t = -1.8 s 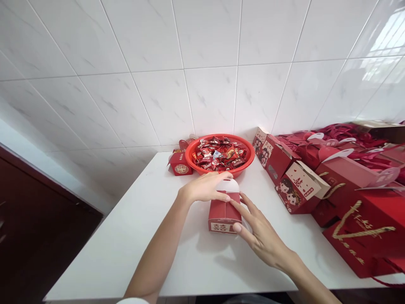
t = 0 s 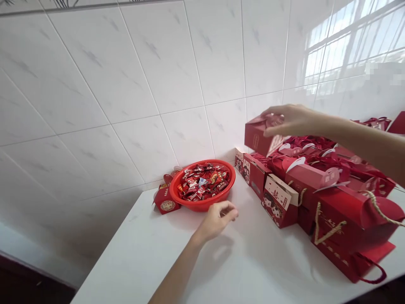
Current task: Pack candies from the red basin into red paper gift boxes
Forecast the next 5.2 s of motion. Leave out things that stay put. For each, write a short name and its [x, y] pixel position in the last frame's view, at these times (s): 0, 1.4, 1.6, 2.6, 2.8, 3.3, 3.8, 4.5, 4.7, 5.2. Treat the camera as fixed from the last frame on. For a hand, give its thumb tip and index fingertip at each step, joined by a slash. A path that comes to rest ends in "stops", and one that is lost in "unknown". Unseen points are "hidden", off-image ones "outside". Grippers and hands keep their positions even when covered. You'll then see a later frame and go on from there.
small pinkish-red gift box with white label: [263, 135] [253, 146] stops
dark red gift box with white interior: [165, 199] [165, 199] [165, 199] [161, 208] [159, 212] [215, 216] [221, 221] [214, 231] [218, 232] [229, 223]
left hand: [239, 207]/[236, 212] [248, 229]/[250, 231] [240, 239]/[238, 237] unknown
right hand: [266, 141]/[261, 130] [230, 134]/[233, 129] [188, 144]/[184, 141] [194, 192]/[190, 194] [188, 189]/[180, 183] [224, 198]/[212, 193] [222, 199]/[218, 203] [229, 229]/[213, 208] [230, 225]/[216, 208] [221, 186]/[222, 186]

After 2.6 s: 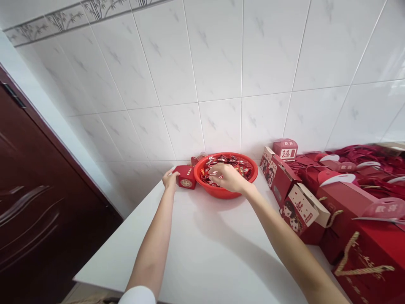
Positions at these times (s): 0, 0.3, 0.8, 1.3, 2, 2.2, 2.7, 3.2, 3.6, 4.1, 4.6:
dark red gift box with white interior: [184, 183] [182, 186] [226, 204] [231, 211] [223, 217] [226, 219] [239, 216] stops
right hand: [212, 178]/[209, 179] [207, 174]/[202, 167] [239, 192]/[229, 184] [237, 193]/[232, 195] [236, 221]/[226, 198] [239, 218]/[229, 199] [239, 180]/[240, 180] [227, 168]/[227, 169] [226, 164]/[227, 172] [227, 172]/[229, 173] [223, 181]/[220, 177]

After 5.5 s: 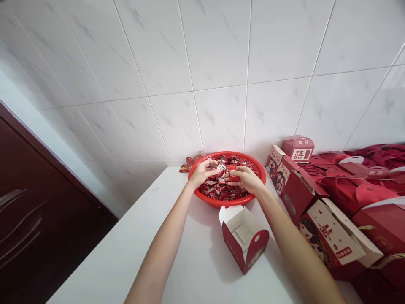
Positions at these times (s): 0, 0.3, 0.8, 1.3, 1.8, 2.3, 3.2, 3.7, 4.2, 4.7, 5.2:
handful of red wrapped candies: [232, 171] [231, 171] [238, 167] stops
left hand: [221, 171]/[218, 165] [222, 174]/[221, 172] [208, 184]/[212, 184] [215, 182]/[218, 178] [217, 189]/[222, 183] [222, 175]/[220, 170] [213, 187]/[215, 190] [215, 190]/[219, 187] [218, 183]/[223, 176] [221, 174]/[222, 168] [221, 172]/[221, 167]
right hand: [228, 173]/[232, 171] [228, 171]/[231, 170] [234, 166]/[236, 166] [235, 166]/[237, 167] [233, 166]/[238, 167] [233, 166]/[236, 167] [234, 166]/[237, 167] [234, 166]/[237, 167] [233, 166]/[237, 168] [235, 165]/[238, 166] [233, 166]/[235, 166]

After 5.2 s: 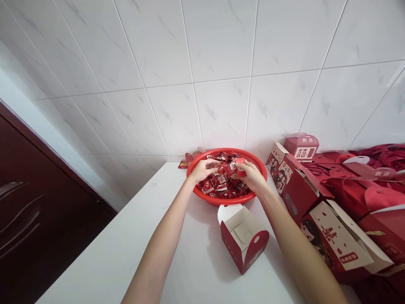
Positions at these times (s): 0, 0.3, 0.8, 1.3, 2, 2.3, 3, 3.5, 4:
left hand: [221, 169]/[221, 164] [221, 170]/[221, 165] [222, 174]/[221, 169] [223, 177]/[222, 173] [228, 189]/[224, 187] [224, 194]/[224, 185] [222, 173]/[222, 177] [216, 174]/[224, 170] [219, 190]/[226, 189]

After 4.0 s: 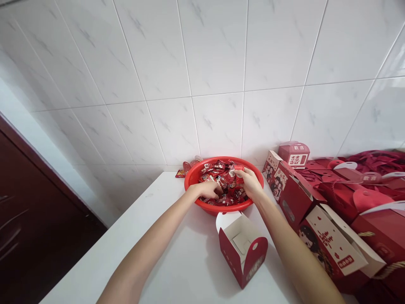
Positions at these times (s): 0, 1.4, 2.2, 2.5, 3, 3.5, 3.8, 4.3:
left hand: [217, 199]/[225, 198] [222, 176]/[221, 172] [216, 176]/[220, 178] [214, 196]/[211, 190] [223, 184]/[224, 172] [228, 194]/[230, 191] [230, 201]/[228, 200] [228, 202]/[227, 200]
right hand: [234, 170]/[235, 170] [235, 170]/[236, 169] [234, 170]/[236, 171] [234, 170]/[236, 170] [231, 171]/[231, 172] [240, 166]/[242, 168] [241, 166]/[243, 167] [242, 165]/[245, 165]

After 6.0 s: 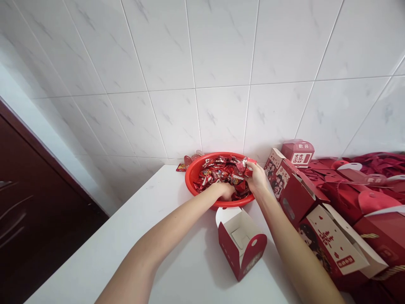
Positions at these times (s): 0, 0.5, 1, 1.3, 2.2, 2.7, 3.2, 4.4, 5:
left hand: [226, 208]/[231, 204] [225, 207]/[224, 200] [223, 169]/[219, 169] [223, 170]/[221, 166] [221, 176]/[222, 167] [217, 176]/[221, 171] [230, 199]/[243, 198] [230, 206]/[228, 210] [225, 208]/[226, 204]

